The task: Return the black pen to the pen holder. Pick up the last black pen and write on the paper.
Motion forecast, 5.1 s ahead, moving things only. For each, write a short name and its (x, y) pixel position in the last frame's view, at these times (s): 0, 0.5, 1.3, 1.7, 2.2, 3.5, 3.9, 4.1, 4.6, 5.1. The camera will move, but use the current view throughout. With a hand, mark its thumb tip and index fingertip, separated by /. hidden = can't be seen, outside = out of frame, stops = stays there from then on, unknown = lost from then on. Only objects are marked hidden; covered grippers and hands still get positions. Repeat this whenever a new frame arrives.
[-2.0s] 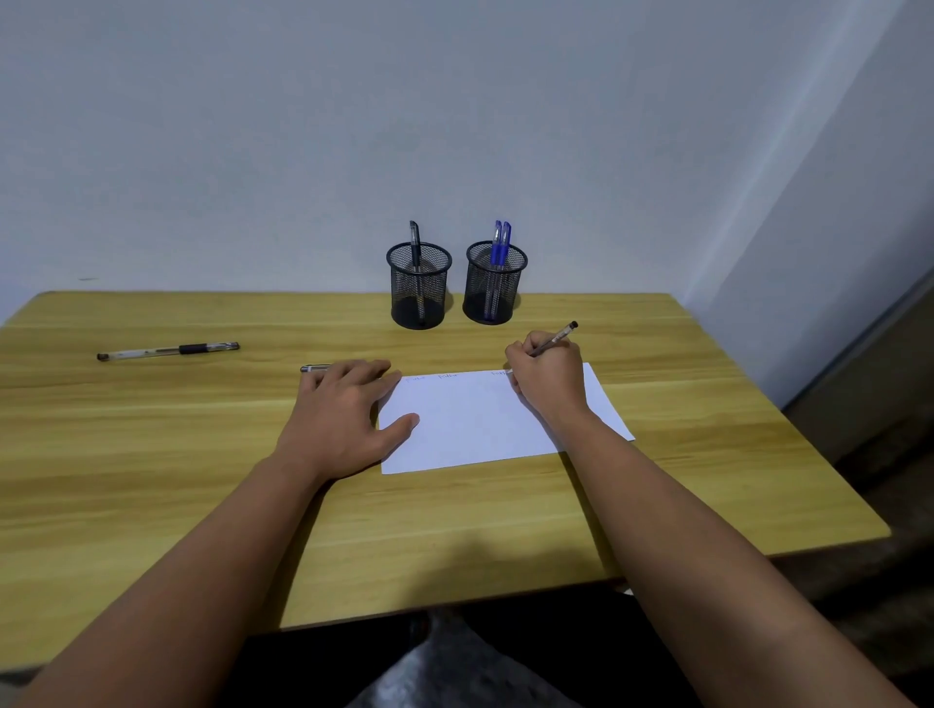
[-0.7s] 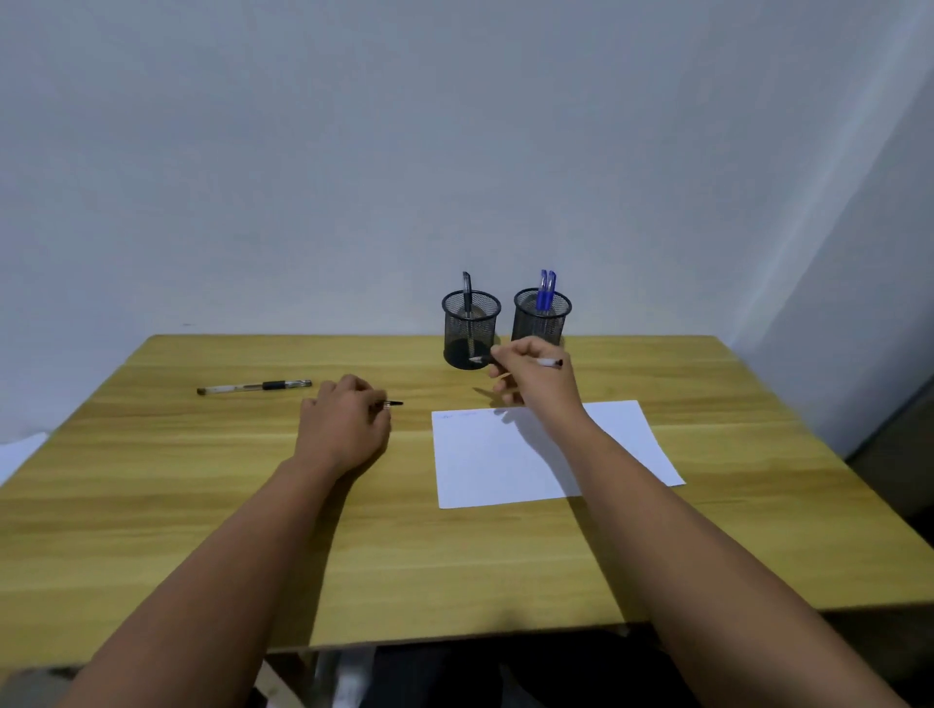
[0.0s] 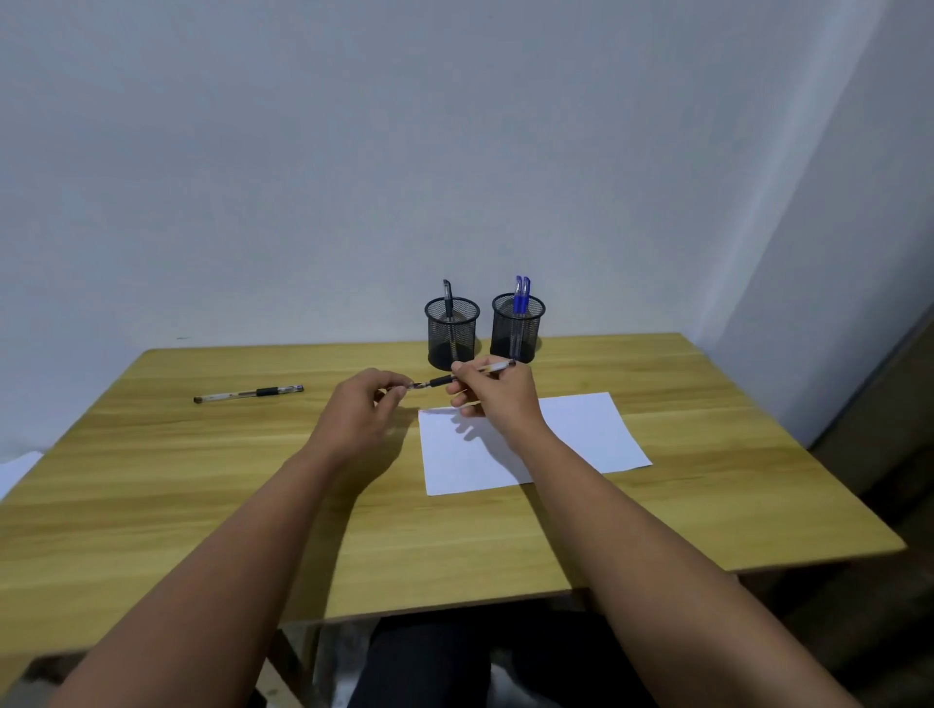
black gel pen: (466, 375) (498, 373) (487, 350) (465, 261) (451, 315) stops
black gel pen: (248, 394) (248, 394) (248, 394) (248, 394) (248, 394) (332, 367) (431, 314) (459, 306) (477, 322) (585, 341)
clear pen cap with black clip: (398, 387) (451, 369) (465, 305) (470, 228) hidden (456, 292) stops
clear pen cap with black clip: (290, 388) (290, 388) (290, 388) (290, 388) (290, 388) hidden (416, 357) (428, 338) (448, 348) (364, 401)
left hand: (401, 389)/(412, 385) (441, 366)/(443, 360) (442, 304)/(439, 306) (461, 338)/(412, 303) (465, 340)/(426, 311) (305, 363)/(302, 341) (408, 346)/(402, 336) (428, 340)/(425, 365) (447, 346)/(445, 379) (364, 405)/(355, 403)
right hand: (458, 367)/(456, 378) (490, 369)/(485, 371) (485, 346)/(486, 348) (461, 269)/(468, 265) (455, 292)/(455, 283) (344, 368)/(343, 358) (422, 333)/(423, 335) (439, 326)/(440, 326) (464, 325)/(458, 338) (562, 330)/(566, 343)

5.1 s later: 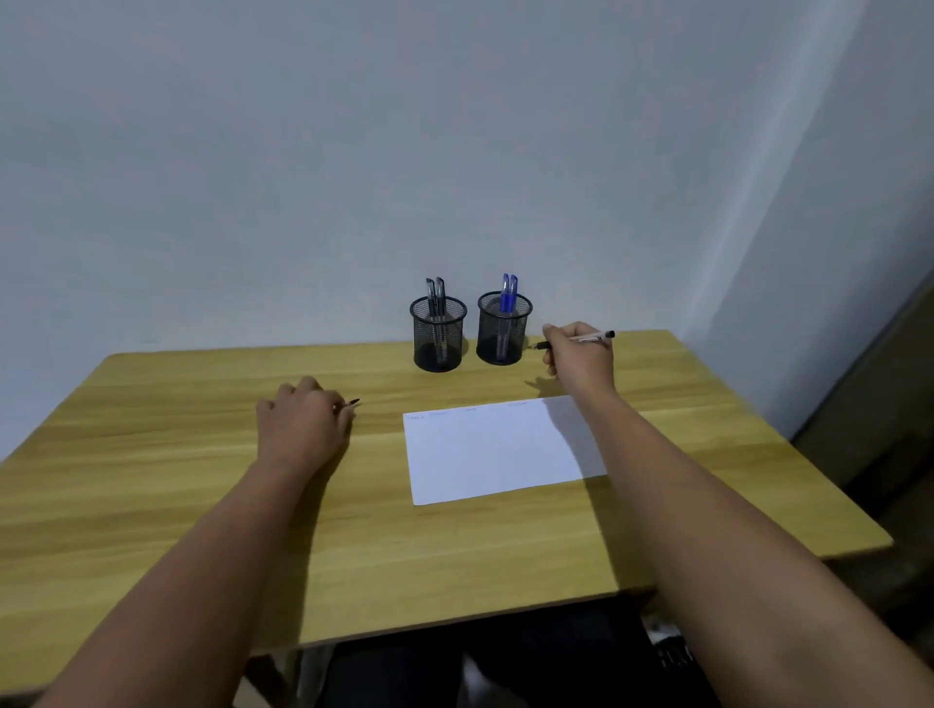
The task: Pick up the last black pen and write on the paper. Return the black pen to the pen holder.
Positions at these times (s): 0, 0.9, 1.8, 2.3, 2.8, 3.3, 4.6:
black gel pen: (574, 340) (575, 384) (571, 388) (573, 387) (576, 386) (576, 385) (418, 378)
left hand: (346, 410)/(337, 407) (416, 442)/(413, 413) (416, 443)/(415, 417) (416, 443)/(416, 419) (416, 444)/(416, 419) (417, 442)/(416, 418) (339, 406)/(341, 403)
right hand: (550, 329)/(555, 343) (536, 373)/(546, 404) (533, 386)/(545, 409) (542, 385)/(553, 410) (549, 383)/(561, 410) (550, 381)/(566, 406) (412, 377)/(416, 383)

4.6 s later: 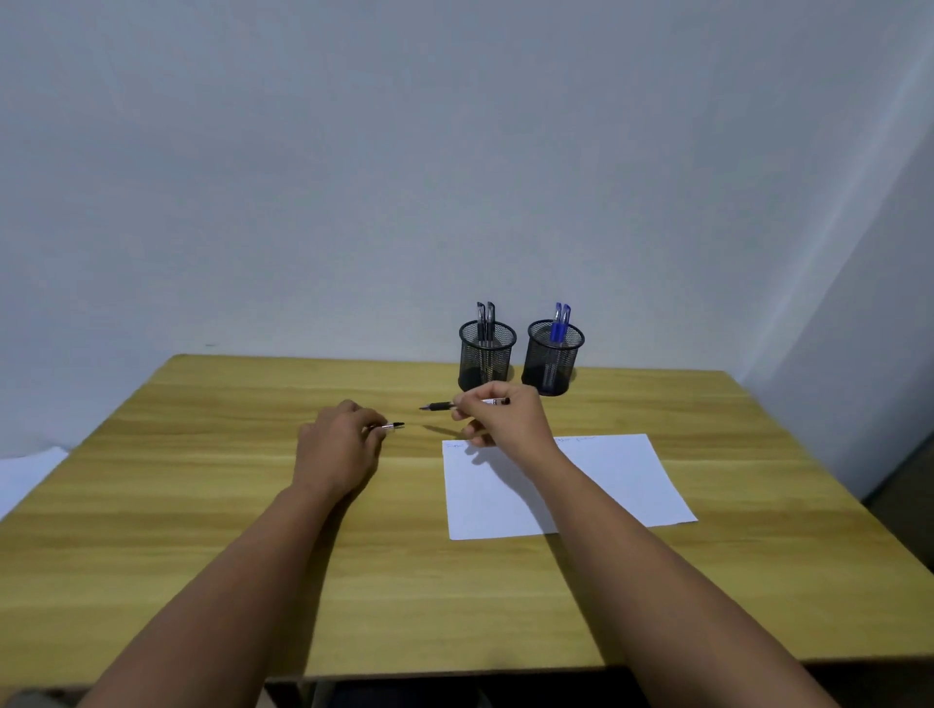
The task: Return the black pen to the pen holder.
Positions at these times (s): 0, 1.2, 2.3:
black gel pen: (466, 404) (516, 353) (483, 341)
clear pen cap with black clip: (388, 426) (478, 327) (484, 311)
left hand: (384, 425)/(386, 422) (465, 309)/(467, 318) (489, 373)/(463, 349)
right hand: (460, 403)/(462, 409) (514, 349)/(513, 357) (538, 329)/(532, 336)

